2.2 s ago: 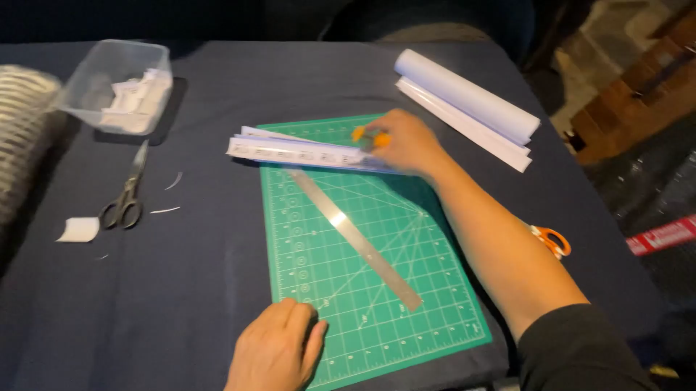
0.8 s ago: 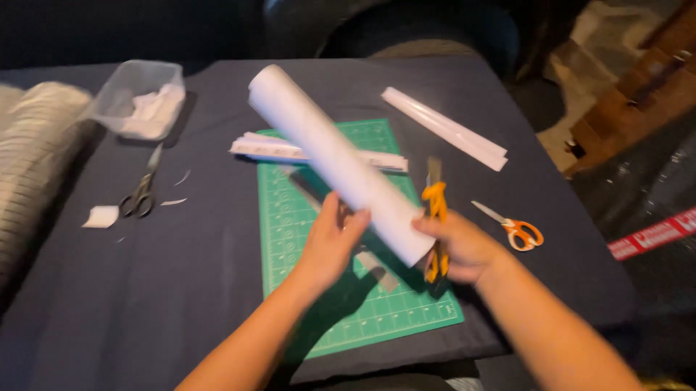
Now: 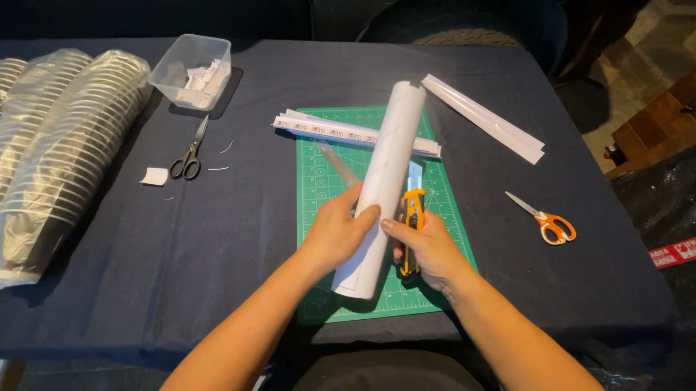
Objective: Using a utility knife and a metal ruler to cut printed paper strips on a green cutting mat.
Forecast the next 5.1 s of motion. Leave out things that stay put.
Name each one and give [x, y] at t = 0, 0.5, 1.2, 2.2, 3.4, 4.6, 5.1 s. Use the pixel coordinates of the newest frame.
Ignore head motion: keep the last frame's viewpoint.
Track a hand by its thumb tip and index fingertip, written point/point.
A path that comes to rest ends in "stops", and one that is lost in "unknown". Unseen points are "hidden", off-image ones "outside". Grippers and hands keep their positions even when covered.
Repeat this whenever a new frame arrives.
orange and black utility knife: [412, 225] [410, 221] [416, 210] [499, 201] [510, 216] stops
thick roll of white paper sheets: [381, 187] [378, 202] [382, 191] [383, 213] [344, 254] [269, 261] [190, 207]
curled logo-printed paper sheet: hidden hidden hidden hidden [392, 230] [354, 214] [354, 216]
left hand: [384, 207]/[374, 186] [373, 199]/[375, 205] [395, 204]/[382, 193] [385, 216]/[378, 199] [393, 262]/[371, 252] [276, 249]/[240, 203] [207, 205]/[188, 163]
right hand: [380, 223]/[389, 223] [386, 206]/[387, 209] [390, 199]/[398, 189] [499, 213]/[507, 194] [411, 202]/[409, 202] [374, 209]/[375, 206] [385, 219]/[385, 212]

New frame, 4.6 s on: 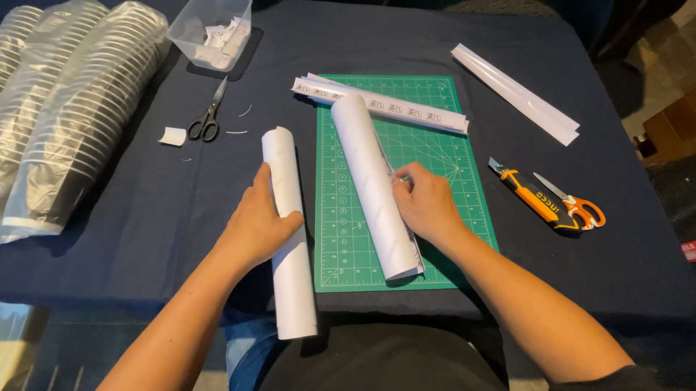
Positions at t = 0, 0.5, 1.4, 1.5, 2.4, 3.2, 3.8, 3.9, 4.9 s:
metal ruler: [407, 176] [407, 176] [407, 176] [407, 176] [414, 165] [391, 126] [389, 151] [386, 153] [392, 174]
thick roll of white paper sheets: [288, 228] [209, 170] [225, 175] stops
curled logo-printed paper sheet: [375, 187] [376, 189] [376, 193] [373, 193] [360, 201] [383, 186] [365, 192] [366, 195] [377, 193]
left hand: [295, 216]/[261, 169] [226, 170]/[208, 125] [389, 204]/[382, 194] [391, 205]/[382, 192] [387, 217]/[386, 194] [420, 206]/[397, 200] [362, 171]/[355, 151] [365, 172]/[359, 153] [357, 235]/[372, 215]
right hand: [397, 183]/[397, 180] [408, 193]/[407, 187] [475, 243]/[486, 245] [447, 235]/[463, 223] [486, 230]/[497, 224] [444, 221]/[438, 224] [442, 232]/[438, 233] [443, 233]/[439, 234] [422, 244]/[422, 230]

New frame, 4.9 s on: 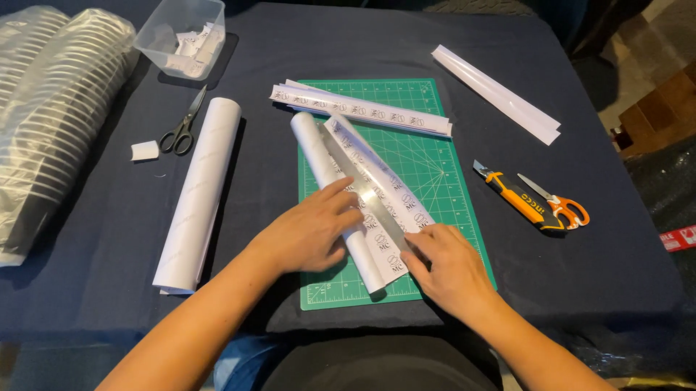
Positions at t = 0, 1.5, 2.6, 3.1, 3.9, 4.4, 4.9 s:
orange and black utility knife: [522, 201] [522, 201] [414, 285] stops
curled logo-printed paper sheet: [359, 203] [351, 209] stops
stack of printed paper strips: [361, 110] [378, 87] [402, 91] stops
left hand: [341, 247]/[355, 226] [376, 193]/[363, 154] [380, 201]/[373, 156] [358, 186]/[334, 156] [367, 191]/[346, 143] [370, 187]/[344, 142] [370, 182]/[341, 147]
right hand: [408, 252]/[407, 238] [432, 115]/[436, 109] [404, 292]/[405, 258] [410, 292]/[415, 262] [418, 294]/[411, 259] [416, 292]/[412, 259] [413, 291]/[416, 267]

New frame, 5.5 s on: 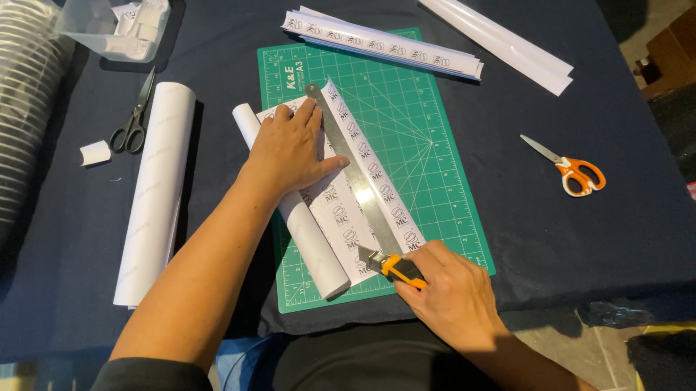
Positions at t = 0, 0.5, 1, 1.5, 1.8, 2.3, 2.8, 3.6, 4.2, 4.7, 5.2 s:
orange and black utility knife: [406, 272] [407, 270] [404, 283] [405, 286] [427, 268] [353, 110] [328, 108] [320, 112] [338, 141] [363, 193] [397, 252]
left hand: [347, 160]/[314, 117] [348, 161]/[316, 115] [357, 181]/[320, 106] [359, 189]/[318, 108] [361, 189]/[318, 115] [357, 187]/[317, 115] [335, 171]/[318, 116] [329, 148]/[316, 115] [329, 159]/[315, 115] [336, 170]/[320, 121] [365, 191]/[331, 126]
right hand: [406, 277]/[409, 262] [405, 276]/[409, 262] [406, 287]/[405, 262] [408, 293]/[404, 260] [437, 291]/[425, 258] [344, 140]/[342, 97] [334, 129]/[330, 99] [331, 127]/[323, 103] [352, 160]/[343, 140] [379, 215]/[371, 180] [421, 292]/[404, 236]

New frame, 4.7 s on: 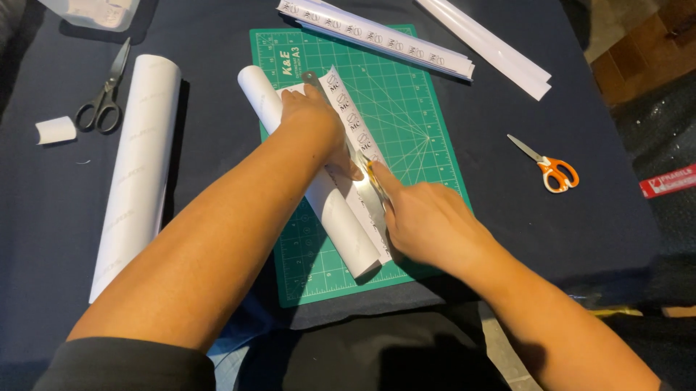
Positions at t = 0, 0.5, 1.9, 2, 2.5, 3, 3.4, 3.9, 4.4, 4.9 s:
orange and black utility knife: [375, 181] [407, 241] [441, 200] [479, 184] [400, 230] [395, 225] [410, 206] [405, 205] [399, 217] [394, 228]
metal ruler: [356, 171] [356, 169] [356, 169] [356, 170] [352, 156] [356, 151] [379, 141] [376, 140] [370, 149] [362, 158]
curled logo-printed paper sheet: [329, 171] [328, 169] [322, 179] [323, 179] [320, 184] [321, 179] [343, 172] [340, 170] stops
single printed paper strip: hidden hidden [380, 155] [409, 138] [455, 121] stops
left hand: [340, 160]/[322, 109] [366, 182]/[330, 115] [367, 180]/[319, 102] [366, 178]/[318, 101] [350, 140]/[309, 113] [269, 153]/[256, 104] [300, 162]/[289, 123] [298, 193]/[301, 177] [313, 192]/[308, 185] [345, 130]/[322, 97]
right hand: [391, 204]/[379, 170] [427, 280]/[408, 226] [434, 224]/[446, 202] [470, 209]/[482, 191] [393, 246]/[395, 227] [393, 240]/[396, 218] [416, 222]/[416, 202] [415, 222]/[416, 201] [406, 232]/[408, 209] [405, 242]/[402, 212]

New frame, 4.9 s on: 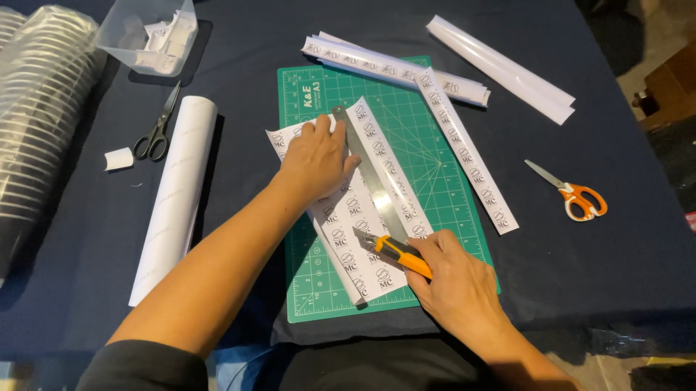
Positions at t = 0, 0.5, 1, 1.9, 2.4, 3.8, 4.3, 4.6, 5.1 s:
orange and black utility knife: [402, 255] [401, 256] [412, 283] [412, 286] [410, 290] [410, 291] [426, 291] [475, 230] [385, 149]
metal ruler: [374, 186] [376, 188] [378, 195] stops
left hand: [360, 158]/[339, 129] [366, 165]/[347, 119] [369, 176]/[346, 120] [374, 186]/[347, 119] [374, 188]/[348, 120] [375, 188]/[346, 120] [382, 205]/[351, 120] [381, 206]/[352, 125] [363, 208]/[346, 124]
right hand: [413, 270]/[411, 239] [411, 271]/[411, 239] [423, 296]/[426, 274] [426, 298]/[431, 279] [424, 299]/[430, 283] [425, 300]/[430, 287] [428, 302]/[429, 278] [472, 250]/[471, 228] [397, 174]/[388, 139]

